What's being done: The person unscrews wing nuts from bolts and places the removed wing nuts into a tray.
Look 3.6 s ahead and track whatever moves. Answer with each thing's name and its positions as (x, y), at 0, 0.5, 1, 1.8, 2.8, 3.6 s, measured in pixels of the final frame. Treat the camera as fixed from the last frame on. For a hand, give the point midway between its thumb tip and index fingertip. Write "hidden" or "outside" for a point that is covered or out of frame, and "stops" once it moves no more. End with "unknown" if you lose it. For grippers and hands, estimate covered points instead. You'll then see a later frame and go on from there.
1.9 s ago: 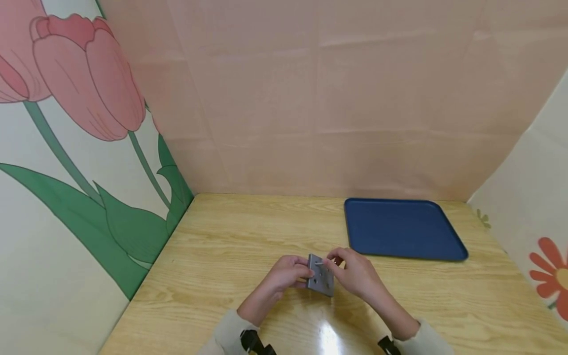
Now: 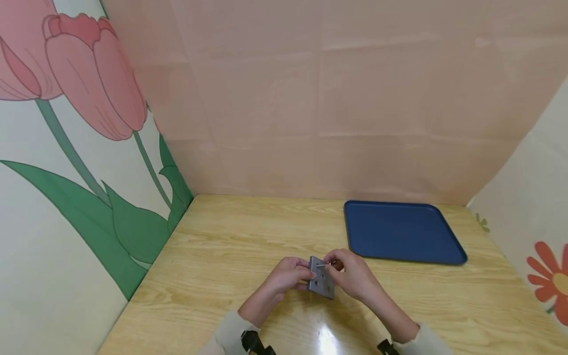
small metal wing nut: (333, 263) (332, 263) (331, 264) (333, 264) (336, 262) (349, 246)
right hand: (336, 266) (337, 266) (337, 266) (336, 267) (342, 264) (356, 248)

